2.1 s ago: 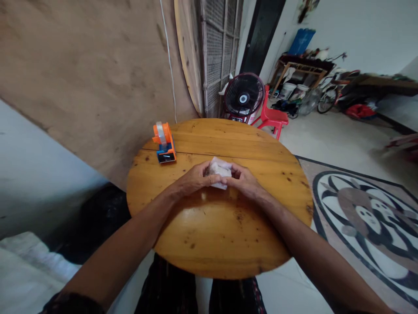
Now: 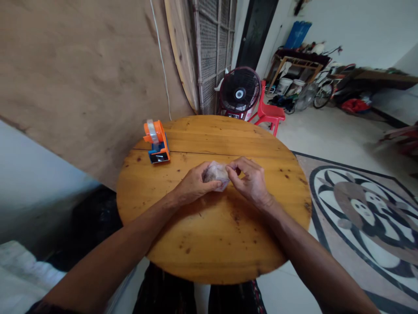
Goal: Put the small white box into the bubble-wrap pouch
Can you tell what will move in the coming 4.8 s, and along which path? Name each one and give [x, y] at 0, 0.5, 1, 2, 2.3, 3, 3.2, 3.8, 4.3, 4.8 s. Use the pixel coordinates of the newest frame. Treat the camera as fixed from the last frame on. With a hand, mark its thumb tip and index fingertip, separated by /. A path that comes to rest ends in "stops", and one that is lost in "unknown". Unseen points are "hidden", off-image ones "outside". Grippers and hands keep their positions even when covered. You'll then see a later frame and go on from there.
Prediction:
small white box with red logo: [216, 177] [218, 186] [218, 184] [214, 181] [213, 180] [215, 173] [215, 172] [213, 173] stops
translucent pinkish bubble wrap: [216, 175] [220, 184] [218, 181] [213, 179] [212, 178] [215, 171] [215, 170] [211, 174] [209, 178] [213, 176]
left hand: [222, 183]/[220, 172] [222, 189]/[225, 179] [221, 185]/[222, 178] [219, 172]/[220, 175] [216, 170]/[217, 174] [213, 169]/[216, 162] [212, 168]/[216, 160] [208, 161]/[212, 172] [206, 173]/[208, 162] [212, 182]/[215, 169]
right hand: [229, 168]/[229, 172] [237, 164]/[238, 169] [230, 171]/[230, 175] [221, 177]/[220, 178] [218, 177]/[217, 178] [217, 188]/[223, 156] [216, 186]/[218, 162] [217, 181]/[219, 168] [216, 188]/[218, 163] [220, 181]/[216, 171]

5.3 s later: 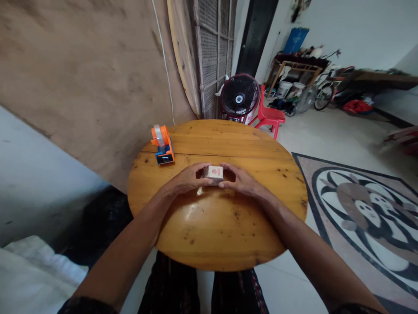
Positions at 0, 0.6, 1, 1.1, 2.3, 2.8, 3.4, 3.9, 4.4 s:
left hand: [214, 182]/[218, 169] [213, 181]/[212, 159] [217, 180]/[216, 166] [217, 179]/[216, 167] [214, 183]/[213, 161] [213, 183]/[215, 162] [216, 183]/[218, 166] stops
right hand: [219, 185]/[218, 166] [218, 181]/[218, 169] [222, 181]/[220, 173] [221, 182]/[219, 173] [223, 183]/[221, 167] [222, 182]/[221, 166] [225, 172]/[222, 164] stops

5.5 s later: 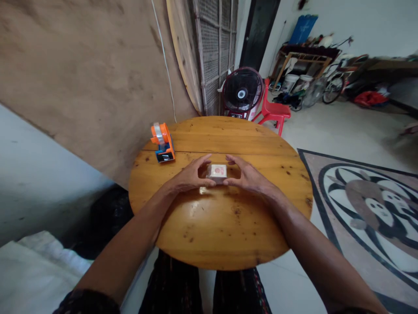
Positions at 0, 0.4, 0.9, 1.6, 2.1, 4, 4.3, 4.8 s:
left hand: [214, 185]/[211, 155] [214, 180]/[213, 159] [212, 185]/[214, 162] [212, 183]/[214, 163] [215, 186]/[215, 160] [209, 187]/[212, 178] [214, 184]/[213, 181] [210, 185]/[214, 170]
right hand: [223, 183]/[224, 156] [222, 180]/[220, 162] [225, 184]/[223, 160] [224, 183]/[220, 163] [227, 179]/[224, 161] [229, 174]/[227, 162] [219, 174]/[224, 162] [223, 159]/[224, 159]

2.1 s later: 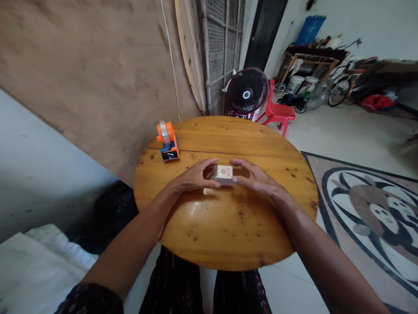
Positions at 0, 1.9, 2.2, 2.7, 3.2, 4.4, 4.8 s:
left hand: [220, 186]/[219, 160] [213, 186]/[217, 178] [219, 184]/[217, 181] [215, 185]/[218, 170] [214, 181]/[220, 167] [219, 188]/[224, 158] [219, 188]/[225, 158]
right hand: [232, 179]/[228, 161] [235, 174]/[232, 163] [224, 174]/[229, 162] [228, 159]/[229, 159] [229, 165]/[229, 169] [224, 175]/[223, 172] [223, 170]/[222, 172]

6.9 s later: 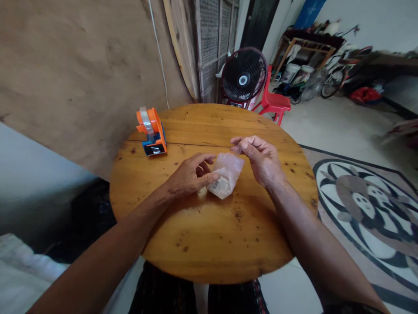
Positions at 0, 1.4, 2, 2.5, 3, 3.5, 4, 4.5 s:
translucent pinkish bubble wrap: [225, 174] [222, 171] [221, 171] [222, 172] [226, 170] [228, 167] [227, 166] [220, 162]
left hand: [219, 176]/[216, 161] [210, 169]/[216, 161] [212, 167]/[215, 159] [215, 169]/[215, 158] [214, 168]/[214, 157] [215, 166]/[209, 164] [208, 170]/[206, 171] [192, 159]/[191, 158]
right hand: [241, 142]/[238, 150] [222, 132]/[228, 139] [226, 128]/[228, 136] [223, 123]/[231, 134] [235, 143]/[236, 149] [238, 143]/[242, 148] [237, 141]/[240, 148] [243, 141]/[248, 147]

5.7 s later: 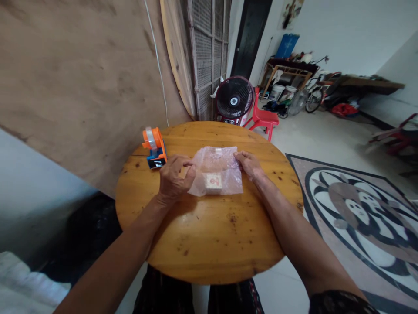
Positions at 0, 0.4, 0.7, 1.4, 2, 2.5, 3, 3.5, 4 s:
small white box with red logo: [214, 183] [214, 183] [214, 183] [214, 183] [214, 183] [214, 183] [217, 183] [254, 167] [257, 167]
translucent pinkish bubble wrap: [216, 172] [214, 171] [214, 172] [213, 173] [214, 179] [213, 183] [211, 188] [209, 187] [203, 184]
left hand: [193, 167]/[192, 168] [207, 176]/[209, 162] [207, 176]/[207, 161] [204, 170]/[201, 181] [196, 168]/[195, 181] [206, 186]/[207, 175] [215, 205]/[214, 165] [214, 202]/[216, 171] [213, 201]/[213, 165]
right hand: [233, 154]/[239, 161] [233, 154]/[237, 161] [236, 156]/[239, 162] [228, 157]/[226, 163] [231, 198]/[220, 162] [225, 195]/[217, 167] [220, 190]/[212, 180] [255, 174]/[251, 161] [213, 201]/[208, 206]

